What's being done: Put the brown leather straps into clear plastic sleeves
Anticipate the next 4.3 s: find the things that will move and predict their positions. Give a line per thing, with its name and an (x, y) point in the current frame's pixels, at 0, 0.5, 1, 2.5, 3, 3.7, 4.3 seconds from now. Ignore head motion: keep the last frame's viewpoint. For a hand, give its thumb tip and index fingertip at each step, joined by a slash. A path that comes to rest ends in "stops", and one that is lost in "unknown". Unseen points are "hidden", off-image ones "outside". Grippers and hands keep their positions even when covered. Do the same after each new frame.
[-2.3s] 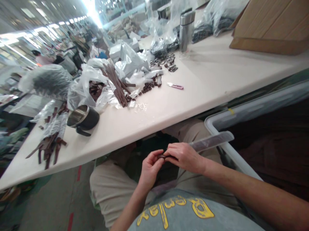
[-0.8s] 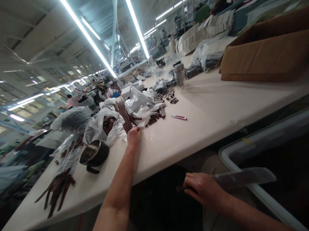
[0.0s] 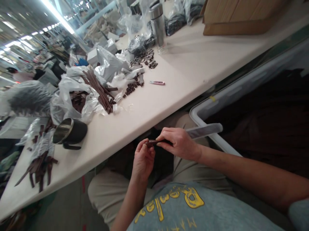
brown leather strap in clear sleeve: (189, 134) (188, 134) (188, 133) (184, 140) (184, 141) (184, 144) (184, 146)
small brown leather loop: (147, 143) (149, 143) (149, 144) (141, 145) (143, 146) (145, 149) (153, 150)
left hand: (145, 144)/(145, 141) (147, 143)/(148, 138) (147, 143)/(148, 140) (137, 146)/(138, 142) (142, 148)/(142, 143) (143, 150)/(146, 146) (154, 151)/(157, 145)
right hand: (158, 142)/(159, 143) (157, 143)/(158, 144) (157, 144)/(155, 140) (157, 149)/(159, 143) (157, 146)/(164, 149) (155, 151)/(158, 151) (155, 151)/(160, 152)

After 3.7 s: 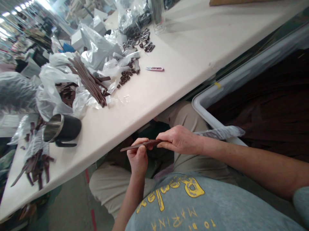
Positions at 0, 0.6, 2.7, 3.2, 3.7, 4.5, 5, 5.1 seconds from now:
brown leather strap: hidden hidden hidden hidden (88, 80) (126, 132) (115, 131) (132, 145)
small brown leather loop: (145, 144) (154, 144) hidden hidden hidden hidden hidden hidden
left hand: (143, 146)/(146, 141) (155, 146)/(158, 138) (78, 103)/(80, 105) unknown

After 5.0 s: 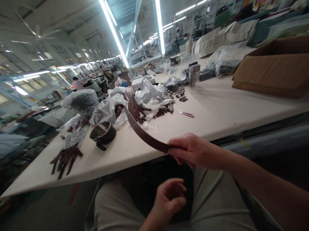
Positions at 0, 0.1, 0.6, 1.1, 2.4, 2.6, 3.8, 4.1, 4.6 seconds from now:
brown leather strap: (167, 148) (173, 163) (213, 183) (232, 180) (219, 175) (218, 176) (227, 168) (229, 167) (227, 172)
small brown leather loop: hidden hidden hidden hidden hidden hidden (156, 115) (162, 126) (178, 163)
left hand: (185, 200)/(182, 183) (167, 184)/(167, 166) (182, 193)/(182, 181) (182, 201)/(178, 201) (178, 183)/(178, 179) (180, 184)/(181, 178) (156, 117)/(157, 116) (163, 126)/(162, 125) (177, 160)/(175, 159)
right hand: (167, 153)/(167, 159) (182, 164)/(183, 169) (222, 181)/(213, 177) (231, 180)/(218, 174) (181, 182)/(184, 183) (184, 179)/(189, 184) (188, 166)/(191, 170) (189, 162)/(191, 166) (190, 164)/(190, 166)

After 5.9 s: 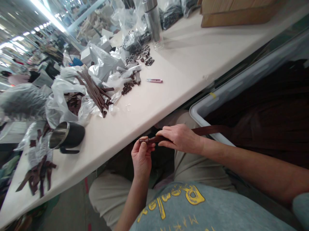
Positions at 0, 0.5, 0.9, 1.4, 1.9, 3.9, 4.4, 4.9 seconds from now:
brown leather strap: (194, 132) (195, 135) (193, 136) (194, 139) (192, 138) hidden (181, 113) (150, 129)
clear plastic sleeve: hidden hidden hidden hidden hidden (111, 120) (110, 120) (94, 129)
small brown leather loop: (147, 141) (157, 143) (146, 145) (157, 147) (158, 149) hidden hidden hidden
left hand: (145, 141)/(146, 138) (156, 145)/(155, 141) (144, 146)/(143, 143) (158, 149)/(158, 145) (158, 151)/(158, 146) (128, 136)/(123, 126) (127, 126)/(128, 127) (97, 139)/(100, 138)
right hand: (158, 143)/(158, 137) (157, 146)/(162, 144) (158, 148)/(163, 143) (157, 150)/(163, 147) (157, 150)/(163, 148) unknown

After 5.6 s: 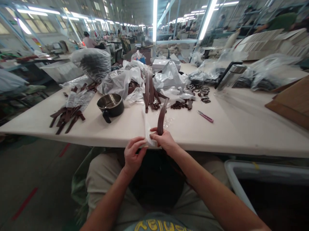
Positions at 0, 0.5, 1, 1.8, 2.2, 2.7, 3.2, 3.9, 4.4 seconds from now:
brown leather strap: (161, 132) (162, 139) (270, 182) (198, 208) (197, 204) (187, 202) (181, 202) (173, 187) (172, 185)
clear plastic sleeve: (147, 128) (151, 134) (153, 141) (149, 140) (149, 141) (155, 147) (147, 151) (156, 158) (158, 163)
left hand: (145, 146)/(145, 142) (158, 148)/(156, 154) (163, 162)/(162, 165) (159, 152)/(161, 157) (160, 155)/(160, 157) (170, 172)/(171, 174) (164, 180)/(165, 179) (171, 182)/(174, 180) (166, 173)/(168, 172)
right hand: (149, 135)/(151, 132) (156, 141)/(153, 138) (251, 167)/(238, 155) (196, 210)/(202, 227) (196, 207)/(199, 224) (176, 191)/(177, 207) (186, 212)/(185, 226) (173, 192)/(174, 206) (174, 191)/(175, 204)

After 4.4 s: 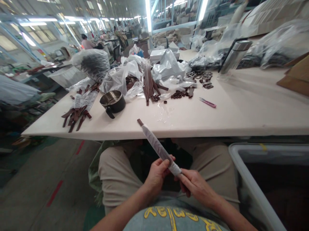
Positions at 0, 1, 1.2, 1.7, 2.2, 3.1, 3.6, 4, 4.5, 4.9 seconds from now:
brown leather strap: (175, 169) (178, 176) (185, 178) (231, 169) (224, 164) (218, 162) (221, 163) (221, 160) (224, 159) (236, 156)
clear plastic sleeve: (159, 150) (173, 169) (185, 179) (242, 173) (254, 171) (246, 167) (249, 167) (246, 162) (248, 160) (262, 161)
left hand: (167, 158)/(170, 157) (164, 154)/(165, 148) (141, 136)/(145, 134) (175, 150)/(172, 148) (184, 153)/(182, 151) (181, 157)/(180, 157) (183, 159)/(184, 159) (184, 161)/(187, 156) (187, 160)/(192, 158) (167, 104)/(169, 102)
right hand: (176, 174)/(178, 185) (180, 182)/(181, 192) (198, 195)/(202, 210) (264, 173)/(244, 168) (279, 175)/(290, 182) (184, 158)/(183, 154) (187, 157)/(186, 159) (188, 156)/(189, 160) (193, 153)/(195, 160) (202, 146)/(200, 149)

